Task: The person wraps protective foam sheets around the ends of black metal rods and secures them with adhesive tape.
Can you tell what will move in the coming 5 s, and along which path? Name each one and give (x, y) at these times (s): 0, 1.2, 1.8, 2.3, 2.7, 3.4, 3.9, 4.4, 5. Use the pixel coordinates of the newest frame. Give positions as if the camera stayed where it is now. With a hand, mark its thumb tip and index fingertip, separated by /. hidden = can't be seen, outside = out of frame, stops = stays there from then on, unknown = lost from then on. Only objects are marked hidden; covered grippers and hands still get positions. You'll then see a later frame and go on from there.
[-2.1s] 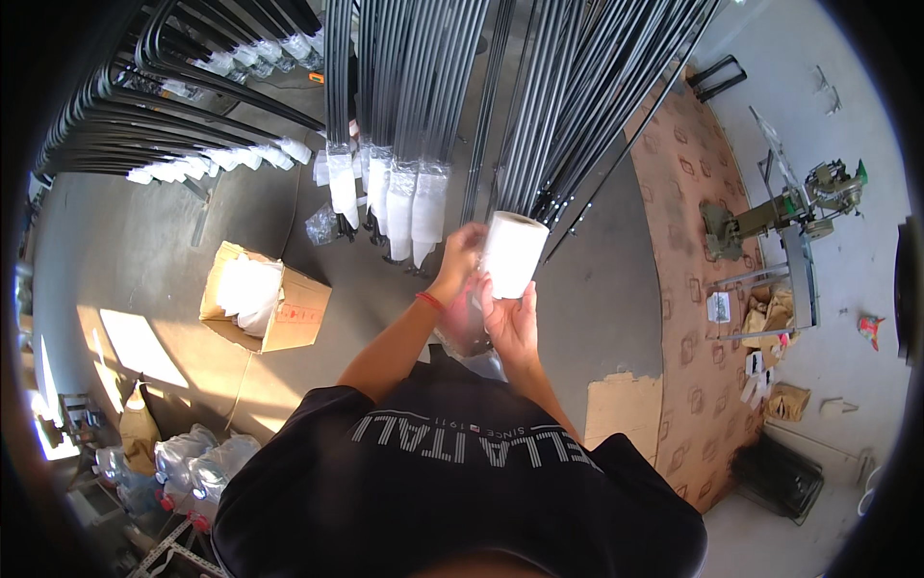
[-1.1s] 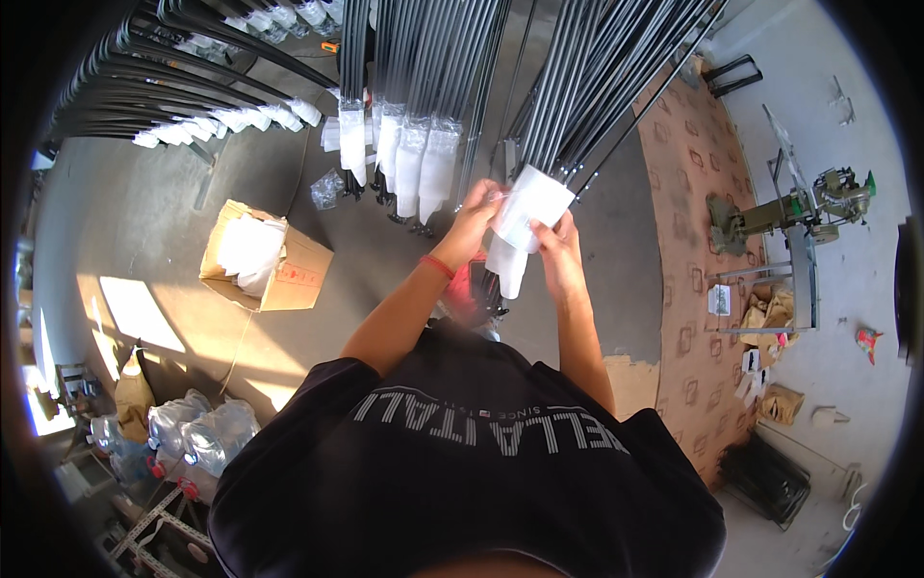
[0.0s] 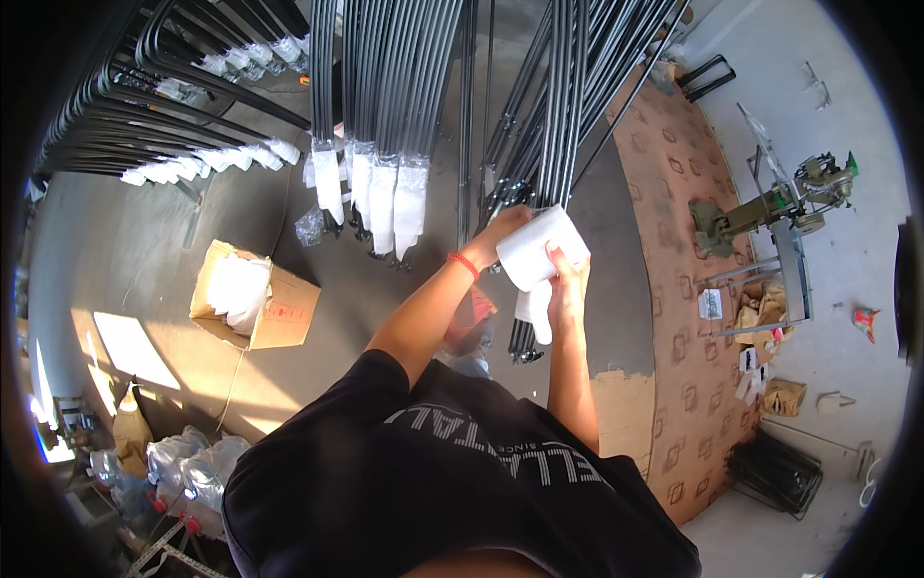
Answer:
roll of clear wrapping tape: (541, 249) (552, 239) (533, 223) (465, 193) (459, 190) (428, 210) (427, 220) (420, 228) (554, 255)
black rod bundle with foam-wrapped end: (556, 159) (508, 177) (498, 178) (503, 176) (496, 171) stops
left hand: (538, 224)/(541, 225) (483, 215)/(496, 232) (470, 214)/(482, 219) (471, 205)/(493, 210) (474, 206)/(493, 214) (473, 230)/(474, 230) (428, 257)/(414, 254) (436, 248)/(432, 195) (548, 307)/(525, 226)
right hand: (555, 246)/(562, 233) (570, 215)/(555, 214) (531, 203)/(522, 202) (481, 190)/(474, 190) (480, 184)/(465, 186) (444, 199)/(433, 194) (444, 204)/(429, 194) (512, 187)/(454, 191) (515, 218)/(479, 214)

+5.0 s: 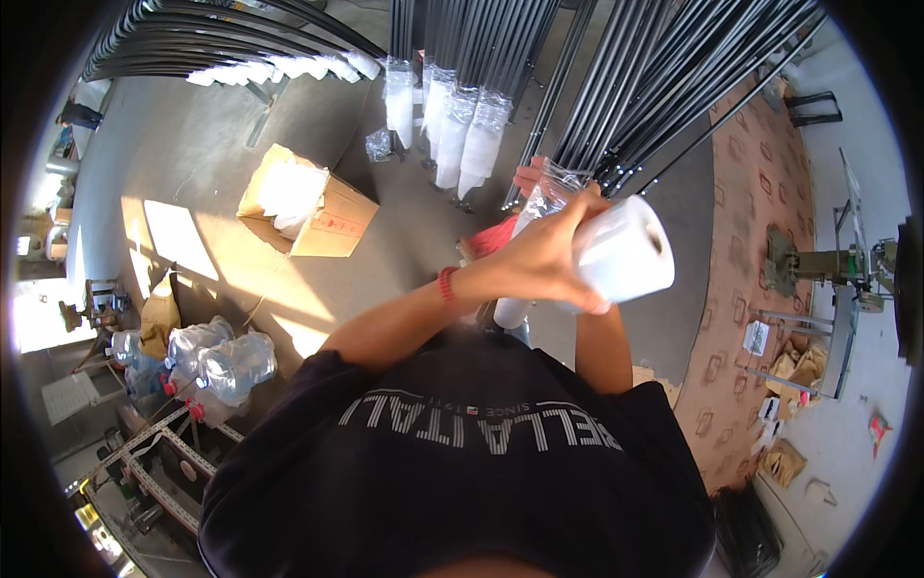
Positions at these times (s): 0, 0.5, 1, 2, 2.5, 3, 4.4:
roll of clear wrapping tape: (624, 250) (642, 260) (666, 258) (567, 210) (539, 187) (533, 189) (640, 276)
black rod bundle with foam-wrapped end: (582, 137) (639, 148) (636, 167) (630, 169) (624, 153) (624, 153) (642, 163)
left hand: (599, 306)/(601, 206) (630, 293)/(621, 222) (604, 183)/(630, 210) (601, 179)/(611, 193) (551, 161)/(541, 131) (542, 210)/(541, 151) (617, 190)/(617, 194)
right hand: (594, 192)/(555, 175) (646, 272)/(655, 243) (703, 262)/(678, 235) (604, 198)/(588, 191) (571, 183)/(550, 178) (596, 215)/(574, 195) (663, 282)/(662, 252)

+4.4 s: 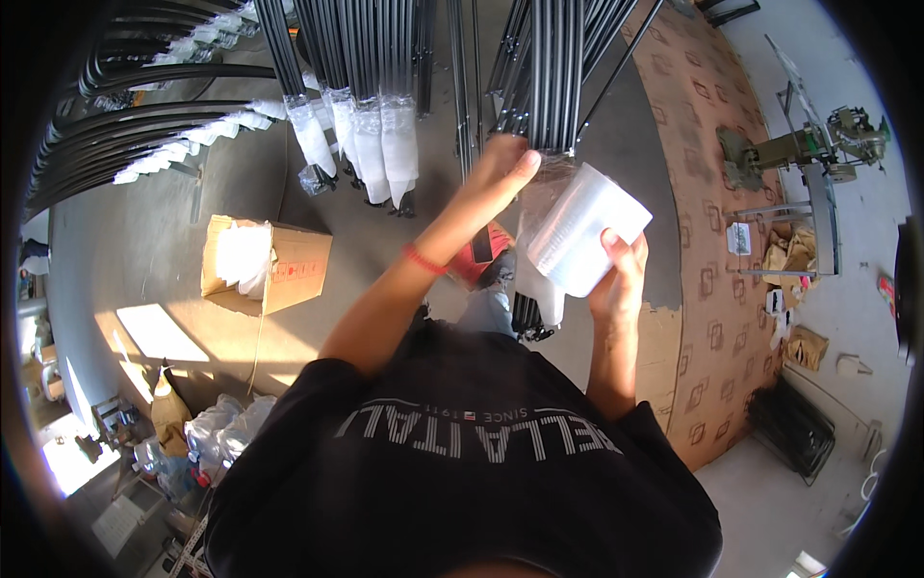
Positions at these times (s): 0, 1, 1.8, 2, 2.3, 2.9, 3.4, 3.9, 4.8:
roll of clear wrapping tape: (588, 231) (579, 185) (552, 88) (585, 142) (529, 158) (465, 268) (459, 262) (465, 244) (465, 244)
black rod bundle with foam-wrapped end: (553, 116) (524, 107) (496, 105) (488, 103) (461, 105) (465, 101) (472, 42) stops
left hand: (534, 153)/(539, 156) (521, 145)/(516, 169) (477, 136)/(497, 166) (469, 130)/(486, 164) (473, 149)/(483, 149) (458, 180)/(450, 165) (434, 257)/(438, 253) (436, 238)/(440, 227) outside
right hand: (612, 231)/(606, 198) (557, 206)/(613, 154) (575, 89)/(547, 79) (620, 161)/(560, 109) (563, 168)/(524, 147) (473, 247)/(462, 255) (467, 246)/(458, 252) (490, 212)/(486, 209) unknown

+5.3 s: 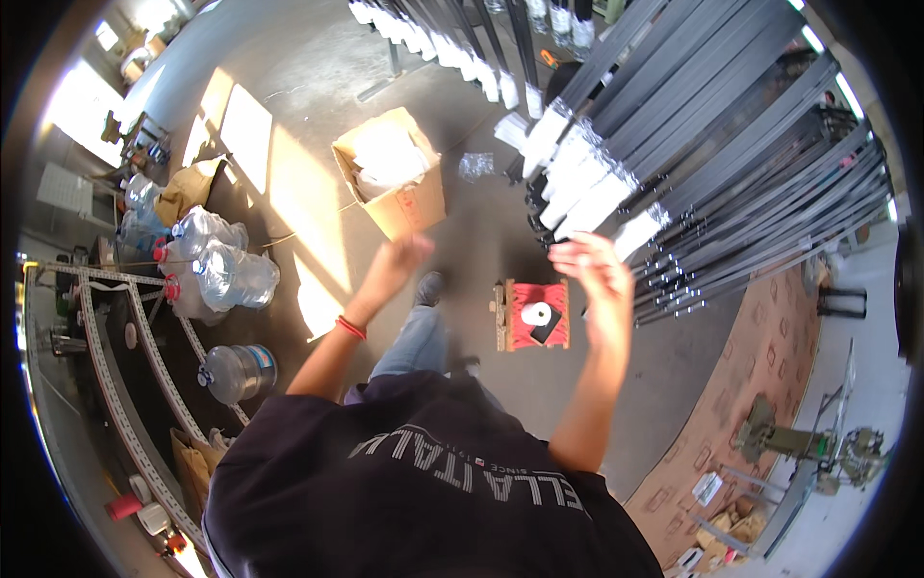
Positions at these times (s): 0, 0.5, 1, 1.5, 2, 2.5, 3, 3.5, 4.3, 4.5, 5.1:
white foam sheet: hidden (380, 150) (390, 159) (406, 147) (558, 296) (628, 303) (702, 227) (723, 232) (726, 229) (717, 233) (663, 267)
bundle of bare black rods: (716, 242) (716, 242) (716, 242) (716, 242) (716, 242) (716, 242) (716, 242) (784, 202) (781, 203) (781, 206) (732, 238)
left hand: (422, 256)/(427, 250) (390, 211)/(392, 205) (389, 188)/(389, 183) (423, 204)/(425, 203) (503, 286)/(503, 281) (629, 320)/(637, 314) (774, 219)/(774, 200) (782, 207)/(783, 209) (780, 206)/(783, 212) (784, 209)/(784, 221) (735, 251)/(737, 259)
right hand: (584, 254)/(574, 236) (418, 200)/(414, 203) (407, 189)/(405, 197) (440, 205)/(442, 188) (603, 353)/(609, 345) (612, 361)/(615, 342) (709, 285)/(712, 280) (722, 261)/(726, 253) (724, 260)/(729, 252) (718, 265)/(722, 257) (671, 295)/(677, 287)

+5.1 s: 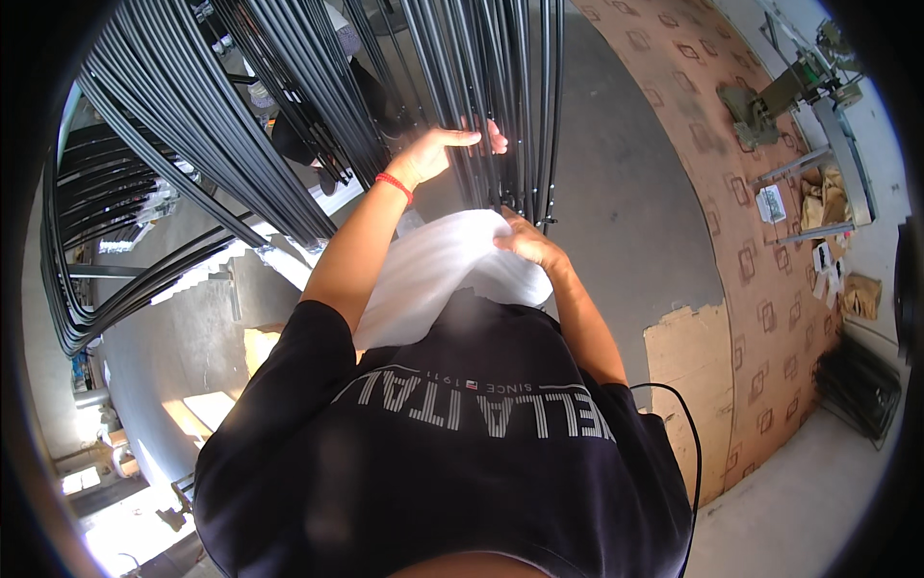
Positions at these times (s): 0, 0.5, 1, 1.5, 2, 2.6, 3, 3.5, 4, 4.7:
white foam sheet: (440, 260) (446, 279) (453, 290) (466, 301) (476, 308) (493, 301) (486, 306) (458, 331) (462, 330) (463, 312)
bundle of bare black rods: (465, 116) (462, 118) (462, 124) (468, 154) (467, 154) (440, 161) (447, 164) (471, 176) (451, 179) (460, 137)
left hand: (474, 135)/(492, 130) (479, 140)/(486, 135) (477, 152)/(490, 147) (490, 250)/(510, 238) (502, 242)/(506, 235) (472, 244)/(479, 234) (467, 252)/(478, 239) (482, 256)/(483, 246) (467, 253)/(478, 237) (475, 250)/(489, 224)
right hand: (492, 240)/(498, 208) (504, 258)/(504, 254) (522, 268)/(518, 262) (535, 287)/(529, 275) (534, 293)/(522, 284) (568, 285)/(556, 274) (526, 273)/(538, 272) (491, 271)/(500, 263) (495, 267)/(510, 256) (473, 271)/(484, 245)

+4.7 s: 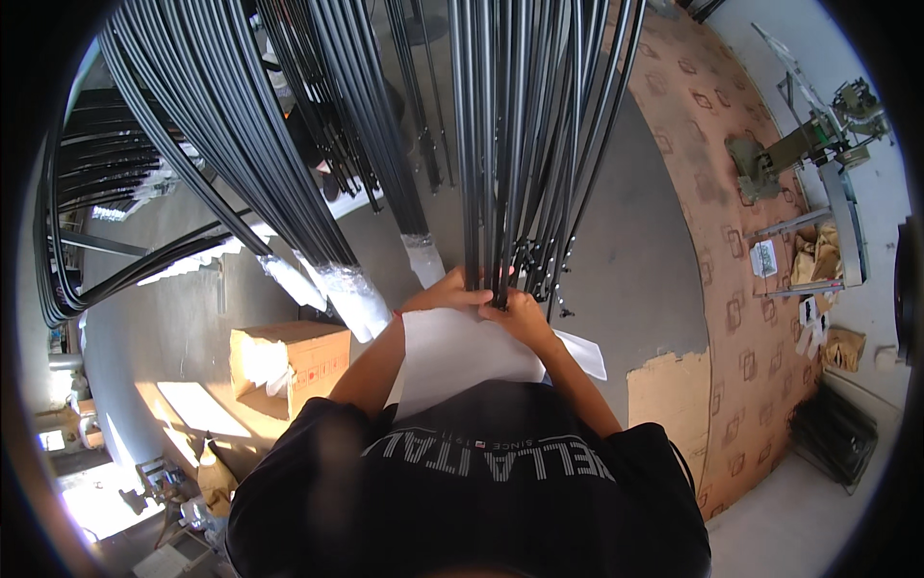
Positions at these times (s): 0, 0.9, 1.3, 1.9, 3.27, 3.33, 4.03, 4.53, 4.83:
white foam sheet: (469, 351) (464, 327) (461, 321) (485, 273) (483, 323) (478, 322) (446, 309) (491, 346) (502, 352)
bundle of bare black rods: (487, 173) (442, 48) (432, 34) (444, 13) (501, 27) (512, 40) (458, 53) (463, 126) (464, 161)
left hand: (493, 295)/(508, 269) (473, 190)/(479, 187) (469, 198)/(475, 193) (489, 193)/(493, 187) (514, 193)/(540, 189) (511, 196)/(541, 195) (461, 177)/(471, 158) (470, 182)/(479, 170) (453, 215)/(454, 198)
right hand: (484, 313)/(496, 287) (455, 301)/(458, 291) (496, 246)/(504, 244) (556, 172)/(568, 187) (494, 188)/(512, 200) (492, 194)/(509, 206) (474, 220)/(492, 207) (477, 235)/(472, 228) (484, 236)/(481, 230)

